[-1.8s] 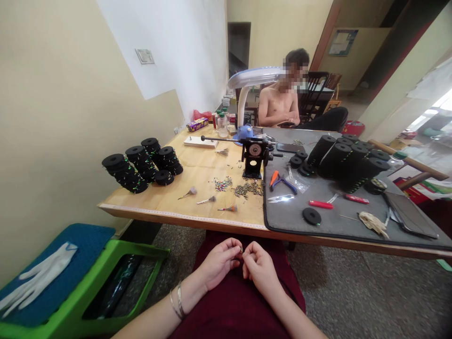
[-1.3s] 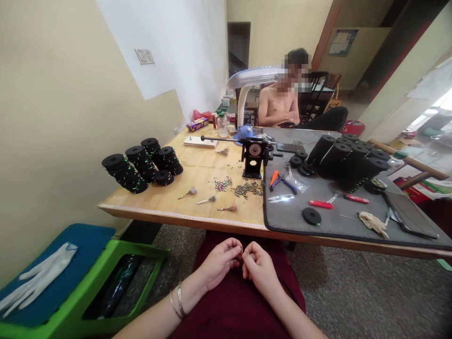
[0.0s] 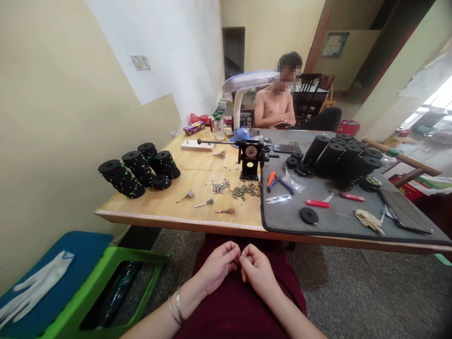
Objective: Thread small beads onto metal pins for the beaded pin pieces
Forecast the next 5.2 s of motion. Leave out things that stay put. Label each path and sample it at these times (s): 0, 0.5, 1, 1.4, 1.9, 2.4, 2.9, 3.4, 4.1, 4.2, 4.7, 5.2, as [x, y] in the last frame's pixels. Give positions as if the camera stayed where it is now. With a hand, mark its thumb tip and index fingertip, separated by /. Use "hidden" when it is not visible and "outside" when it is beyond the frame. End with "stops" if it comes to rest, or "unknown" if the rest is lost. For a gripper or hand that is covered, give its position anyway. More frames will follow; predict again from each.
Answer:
small metal pin piece: [238, 258] [239, 256] [249, 226] [252, 212] [250, 219] [246, 216] [245, 214] [244, 213] [243, 214] [243, 214] [245, 214] [246, 217]
left hand: [240, 249]/[237, 254] [239, 249]/[237, 253] [250, 222]/[249, 225] [255, 202]/[252, 208] [248, 200]/[247, 207] [246, 197]/[245, 204] [247, 197]/[246, 204] [247, 197]/[245, 204] [247, 198]/[245, 206] [248, 197]/[245, 206] [250, 198]/[248, 205] [247, 191]/[243, 200]
right hand: [240, 256]/[243, 261] [241, 251]/[246, 259] [252, 221]/[255, 230] [255, 203]/[257, 213] [253, 210]/[256, 217] [250, 206]/[252, 211] [249, 207]/[251, 211] [249, 206]/[251, 211] [248, 205]/[250, 212] [248, 204]/[250, 211] [248, 199]/[248, 210] [249, 204]/[251, 211]

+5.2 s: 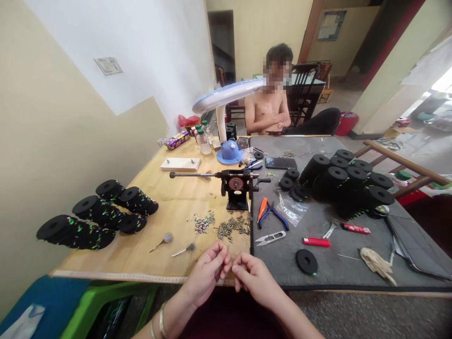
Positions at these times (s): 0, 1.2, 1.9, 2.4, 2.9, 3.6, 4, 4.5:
grey wire-tuft bundle with white stem: [186, 250] [186, 250] [186, 250] [187, 250] [212, 292] [217, 293] [217, 293] [212, 297]
small metal pin piece: [232, 266] [240, 258] stops
left hand: [228, 248]/[225, 259] [206, 254]/[208, 263] [201, 269]/[201, 278] [184, 253]/[185, 258] [214, 285]/[216, 289] [221, 287]/[216, 295] [221, 286]/[216, 294] [217, 289]/[216, 295]
right hand: [231, 265]/[234, 274] [252, 259]/[246, 249] [214, 279]/[216, 287] [218, 263]/[224, 272] [218, 278]/[224, 288] [218, 281]/[224, 289] [217, 283]/[223, 291] [219, 285]/[226, 296]

